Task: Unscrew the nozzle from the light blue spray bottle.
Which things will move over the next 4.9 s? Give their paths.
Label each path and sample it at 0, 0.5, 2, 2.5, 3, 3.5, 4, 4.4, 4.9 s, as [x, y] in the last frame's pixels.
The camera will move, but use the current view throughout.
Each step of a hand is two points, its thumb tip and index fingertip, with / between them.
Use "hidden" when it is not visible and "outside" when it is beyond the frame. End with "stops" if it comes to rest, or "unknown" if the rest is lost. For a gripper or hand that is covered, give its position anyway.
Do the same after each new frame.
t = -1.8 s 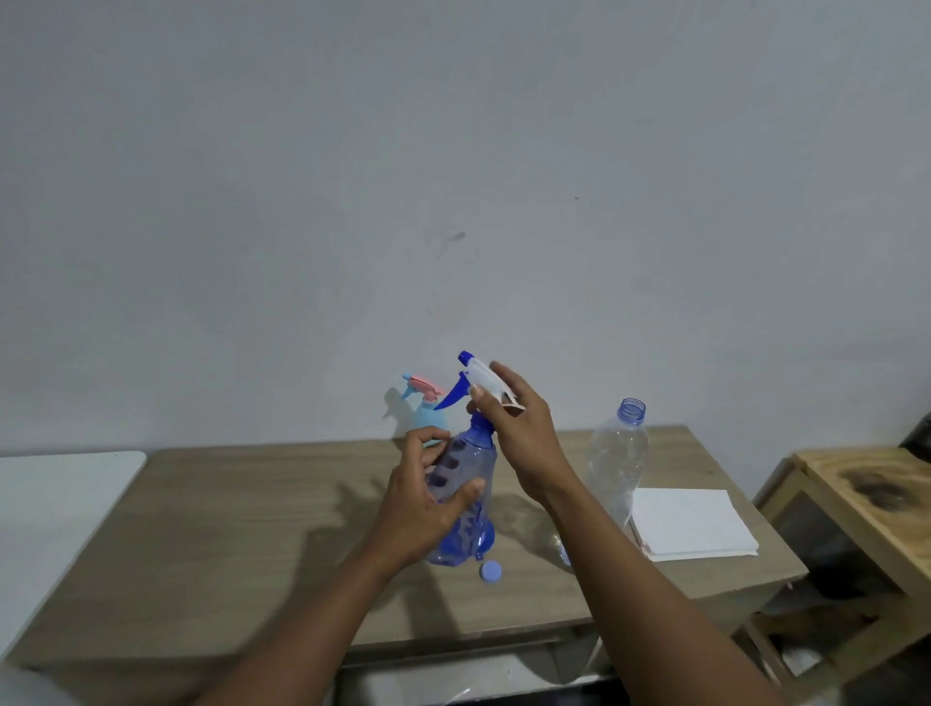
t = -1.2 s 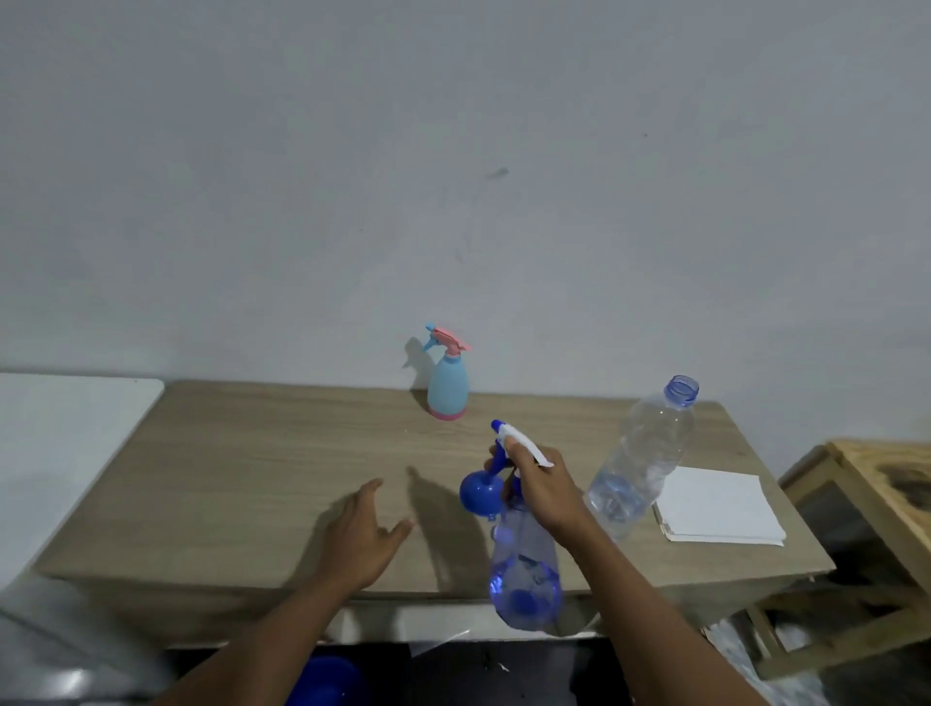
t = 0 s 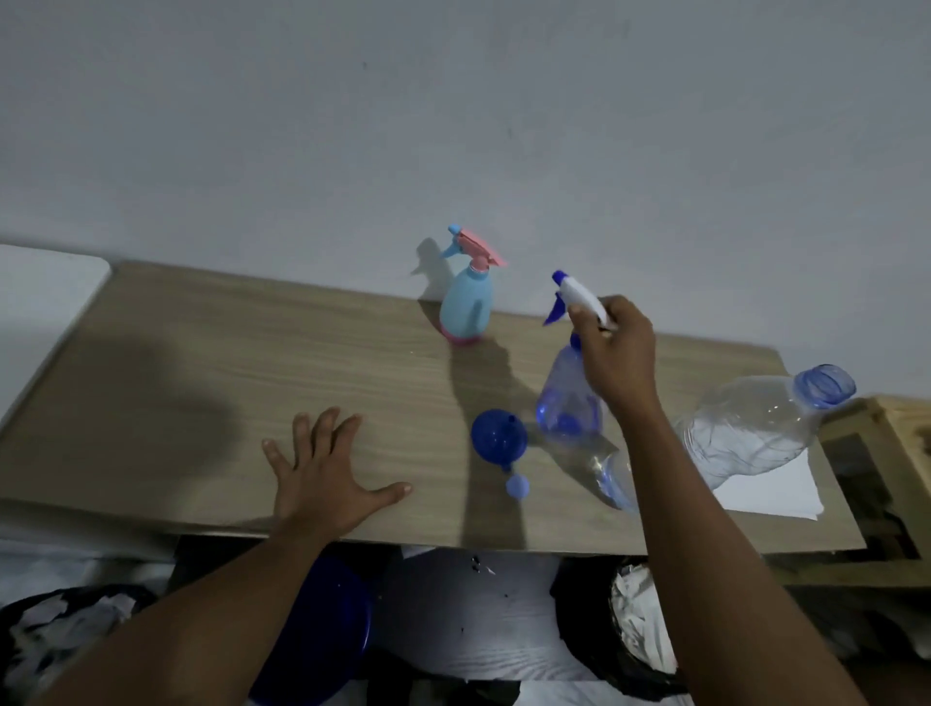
translucent blue spray bottle: [570, 386] [522, 303] [524, 308] [532, 308] stops
light blue bottle with pink base: [467, 306] [467, 306] [467, 306] [467, 306] [467, 306] [467, 301] [466, 302] [448, 354] [460, 498]
pink and light blue spray nozzle: [476, 247] [476, 247] [476, 247] [476, 247] [476, 247] [477, 248] [470, 249] [443, 303] [461, 451]
left hand: [412, 484]/[355, 414] [409, 474]/[355, 414] [408, 473]/[357, 417] [408, 473]/[356, 414] [406, 461]/[364, 415] [451, 317]/[438, 290] [459, 299]/[455, 269] [437, 346]/[428, 322] [448, 493]/[439, 455]
right hand: [577, 307]/[580, 323] [545, 260]/[545, 253] [548, 286]/[581, 238] [542, 356]/[589, 311] [516, 386]/[532, 355] [486, 317]/[484, 300] [475, 314]/[478, 279] [462, 381]/[464, 328] [485, 516]/[478, 466]

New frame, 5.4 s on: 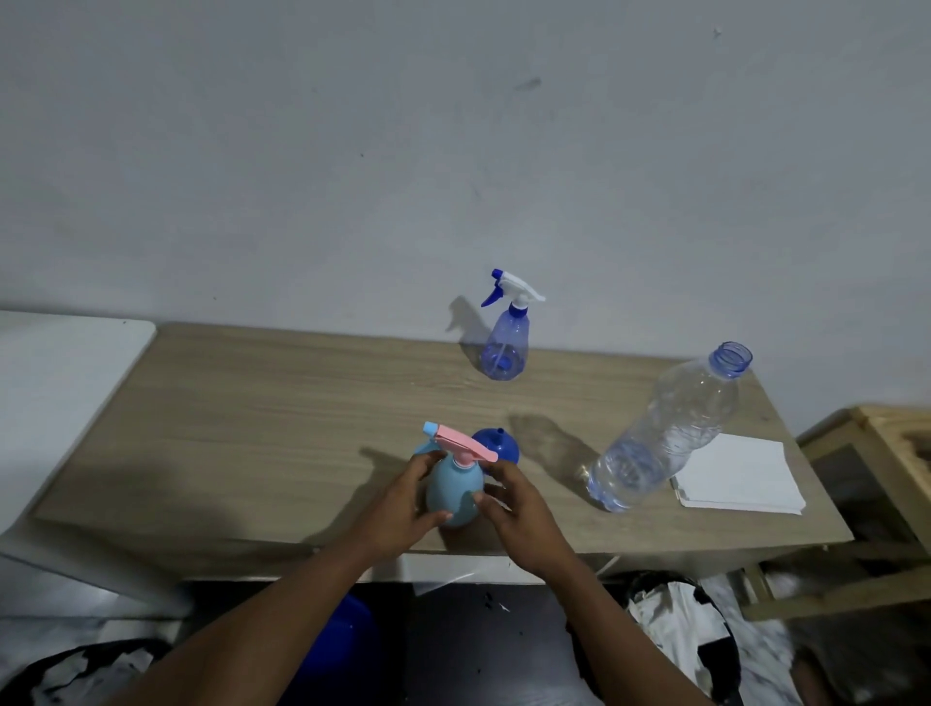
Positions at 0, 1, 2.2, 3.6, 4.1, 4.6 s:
light blue bottle with pink base: [455, 491] [478, 475] [492, 479] [457, 469] [446, 477] [443, 481]
pink and light blue spray nozzle: [461, 444] [484, 352] [499, 337] [607, 230] [547, 421] [536, 447]
left hand: [452, 514]/[448, 454] [485, 508]/[471, 411] [500, 512]/[485, 404] [466, 507]/[449, 418] [451, 512]/[438, 446] [447, 515]/[427, 449]
right hand: [476, 491]/[476, 460] [503, 387]/[487, 381] [517, 382]/[506, 363] [601, 283]/[608, 259] [565, 448]/[557, 430] [551, 469]/[547, 456]

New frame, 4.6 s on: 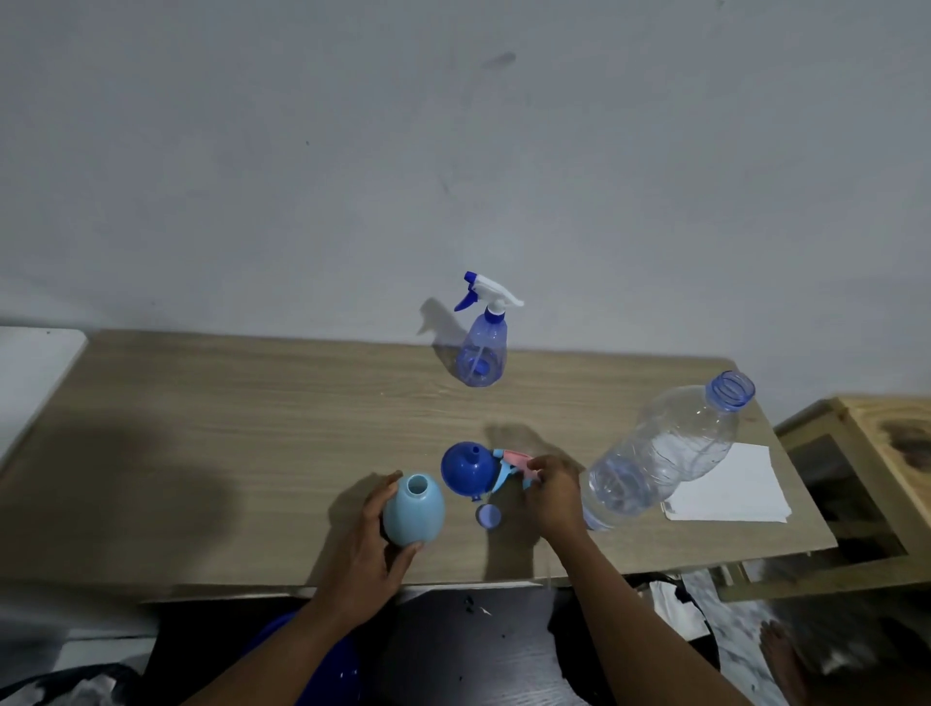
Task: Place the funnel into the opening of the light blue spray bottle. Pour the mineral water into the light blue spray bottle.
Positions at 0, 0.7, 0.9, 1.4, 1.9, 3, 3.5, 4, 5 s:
light blue bottle with pink base: [415, 511] [412, 507] [412, 508] [412, 512] [414, 513] [414, 516] [413, 521] [417, 521] [416, 544]
blue plastic funnel: [470, 469] [466, 452] [476, 454] [477, 467] [474, 476] [470, 454] [431, 467] [420, 476] [420, 476]
clear mineral water bottle: [662, 453] [662, 453] [662, 453] [662, 453] [662, 453] [662, 453] [662, 453] [662, 453] [619, 488]
left hand: [420, 547]/[396, 478] [418, 538]/[397, 471] [415, 539]/[393, 472] [411, 542]/[395, 477] [419, 555]/[395, 480] [416, 541]/[395, 481] [410, 531]/[399, 481] [407, 535]/[395, 490] [438, 524]/[389, 441]
right hand: [533, 486]/[529, 472] [455, 470]/[482, 433] [462, 468]/[485, 433] [467, 488]/[497, 454] [488, 486]/[484, 447] [503, 455]/[501, 462] [462, 464]/[459, 471] [481, 474]/[478, 457] [585, 496]/[686, 425]

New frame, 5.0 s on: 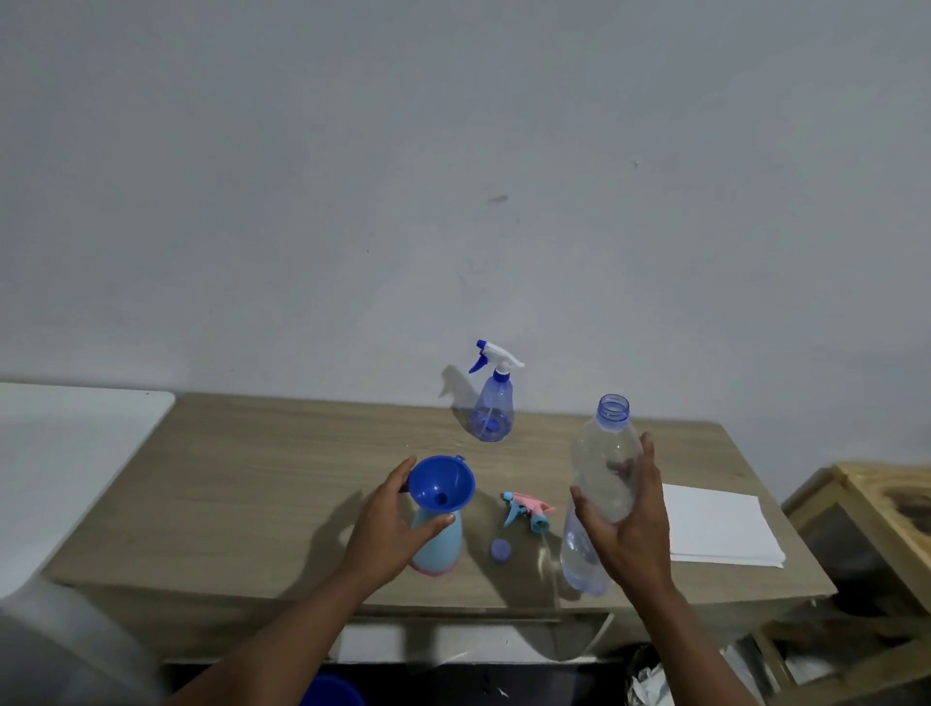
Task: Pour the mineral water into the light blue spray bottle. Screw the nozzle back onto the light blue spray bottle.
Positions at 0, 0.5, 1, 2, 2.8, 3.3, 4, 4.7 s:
blue plastic funnel: [441, 485] [441, 485] [441, 485] [441, 485] [441, 485] [441, 485] [441, 485] [498, 463]
clear mineral water bottle: [601, 495] [561, 555] [591, 553] [598, 548] [639, 505] [639, 495] [648, 484] [648, 484]
left hand: [455, 520]/[417, 456] [455, 519]/[435, 470] [460, 517]/[431, 459] [464, 512]/[435, 456] [461, 521]/[436, 466] [461, 525]/[436, 469] [449, 524]/[432, 460] [442, 528]/[423, 476]
right hand: [571, 496]/[641, 434] [515, 536]/[524, 431] [542, 545]/[510, 446] [546, 544]/[511, 448] [614, 483]/[679, 417] [622, 492]/[702, 444] [508, 489]/[500, 495] [529, 472]/[523, 485]

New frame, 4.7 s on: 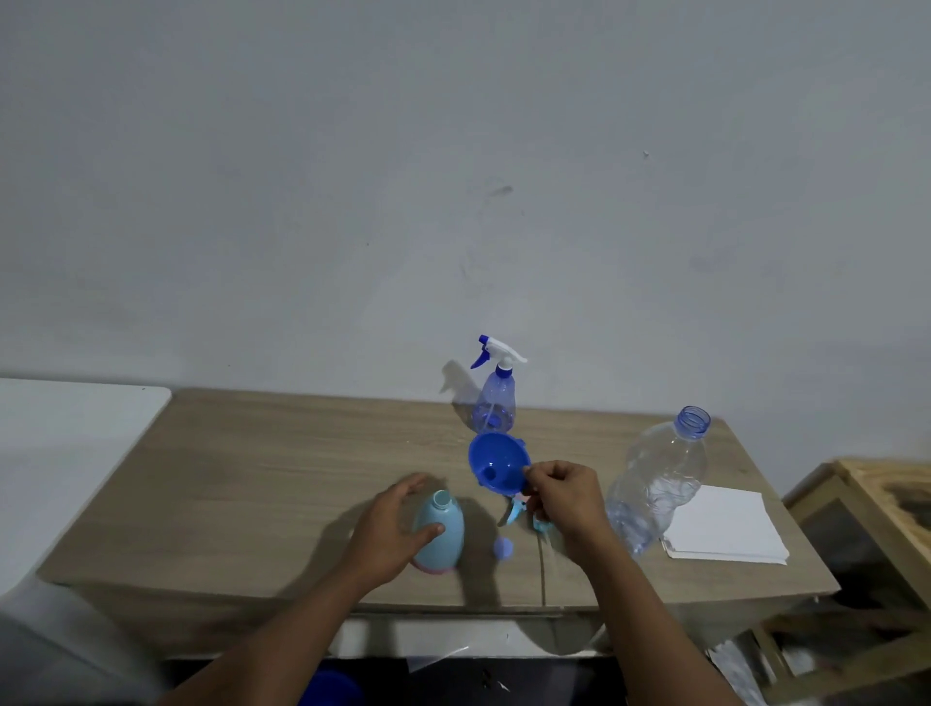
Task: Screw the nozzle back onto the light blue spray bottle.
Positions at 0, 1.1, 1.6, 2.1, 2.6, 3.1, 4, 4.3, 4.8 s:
light blue bottle with pink base: [438, 533] [409, 524] [419, 522] [423, 519] [447, 486] [481, 475] [500, 465] [502, 459] [507, 449]
pink and light blue spray nozzle: [524, 505] [524, 505] [524, 490] [522, 442] [539, 301] [534, 313] [525, 334] [535, 324] [550, 318]
blue plastic funnel: [499, 463] [466, 557] stops
left hand: [442, 529]/[423, 476] [420, 530]/[407, 489] [422, 541]/[410, 487] [428, 547]/[418, 490] [454, 501]/[436, 438] [491, 488]/[472, 415] [511, 472]/[489, 389] [515, 466]/[494, 380] [518, 456]/[501, 371]
right hand: [530, 473]/[525, 485] [500, 554]/[495, 558] [520, 524]/[537, 512] [535, 468]/[544, 449] [533, 335]/[559, 316] [526, 353]/[551, 320] [534, 374]/[526, 348] [535, 372]/[522, 359] [549, 367]/[523, 345]

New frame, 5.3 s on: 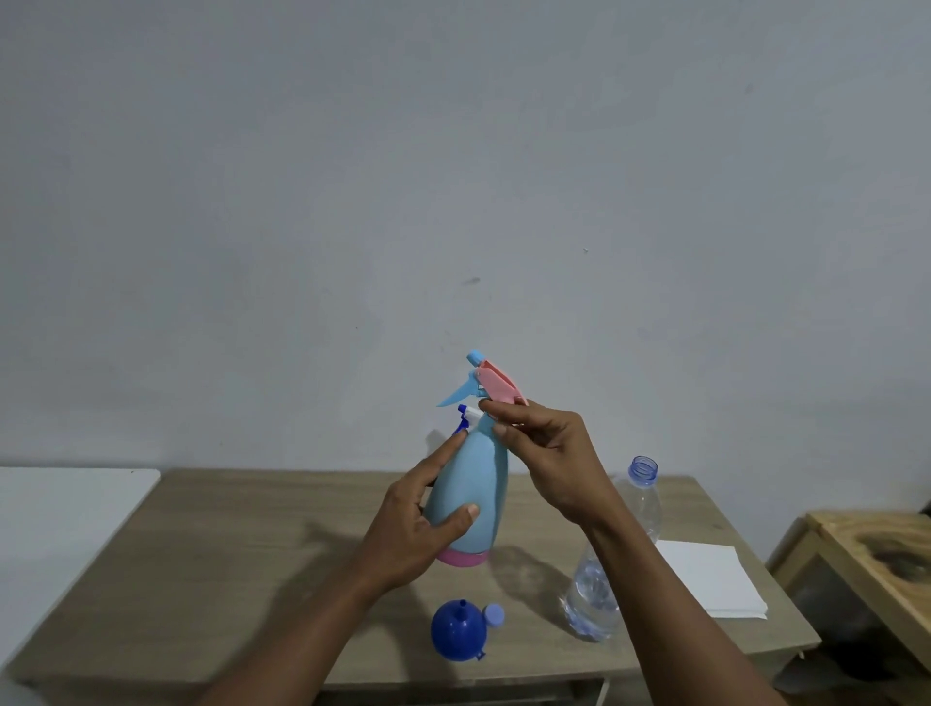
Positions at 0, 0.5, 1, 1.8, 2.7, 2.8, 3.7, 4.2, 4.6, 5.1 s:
light blue bottle with pink base: [471, 493] [467, 487] [472, 485] [472, 480] [471, 475] [474, 478] [476, 492] [531, 639] outside [529, 546]
pink and light blue spray nozzle: [496, 381] [497, 379] [501, 379] [500, 374] [502, 370] [503, 372] [509, 395] [528, 524] [559, 585] [547, 474]
left hand: [480, 501]/[463, 429] [477, 496]/[461, 425] [482, 497]/[465, 425] [478, 495]/[463, 424] [480, 490]/[464, 418] [484, 492]/[467, 419] [492, 513]/[465, 442] [416, 599]/[384, 558] [394, 631]/[354, 588] [387, 603]/[352, 580]
right hand: [497, 427]/[483, 403] [491, 424]/[477, 399] [488, 423]/[478, 398] [504, 415]/[482, 388] [503, 410]/[482, 377] [495, 412]/[483, 378] [497, 415]/[547, 355] [510, 513]/[504, 545] [542, 570]/[540, 615] [539, 470]/[547, 486]

